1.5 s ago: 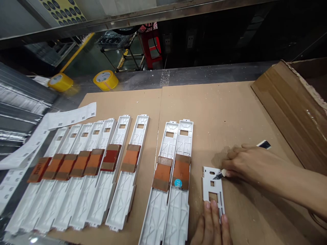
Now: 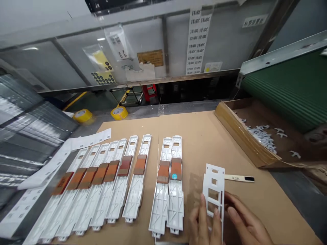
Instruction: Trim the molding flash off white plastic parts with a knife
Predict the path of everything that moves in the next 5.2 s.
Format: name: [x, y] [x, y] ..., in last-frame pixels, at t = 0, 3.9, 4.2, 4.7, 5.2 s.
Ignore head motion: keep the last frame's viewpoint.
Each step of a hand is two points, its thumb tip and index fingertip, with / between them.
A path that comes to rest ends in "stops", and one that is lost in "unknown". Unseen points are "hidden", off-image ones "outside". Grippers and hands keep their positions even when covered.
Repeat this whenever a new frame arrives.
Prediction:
pair of long white plastic parts: hidden outside outside outside [140, 174]
right hand: [227, 207]/[219, 191] outside [316, 50]/[320, 50] [301, 53]/outside [224, 174]/[220, 163]

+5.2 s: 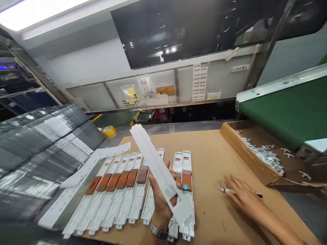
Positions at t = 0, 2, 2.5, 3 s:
white-handled trimming knife: [240, 193] hidden hidden [204, 233]
pair of long white plastic parts: [161, 174] [154, 197] [156, 197] [152, 191]
left hand: [152, 174]/[168, 164] [144, 184]/[155, 177] [145, 185]/[156, 176] [155, 189]/[159, 186]

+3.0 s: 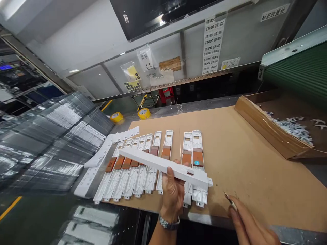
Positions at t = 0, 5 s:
pair of long white plastic parts: [166, 167] [177, 165]
left hand: [170, 165]/[173, 162] [174, 161]/[175, 156]

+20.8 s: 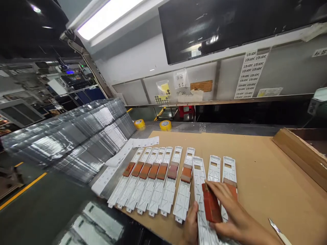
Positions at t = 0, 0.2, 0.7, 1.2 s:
pair of long white plastic parts: [203, 208] [205, 207] [209, 209] [212, 214]
reddish-brown weight block: [212, 203] [210, 214] [213, 221] [214, 237]
left hand: [196, 201]/[208, 200] [198, 207]/[205, 201] [211, 228]/[215, 207] [214, 244]/[213, 223]
right hand: [216, 216]/[205, 182] [219, 228]/[205, 193] [217, 234]/[209, 198] [211, 201]/[210, 203]

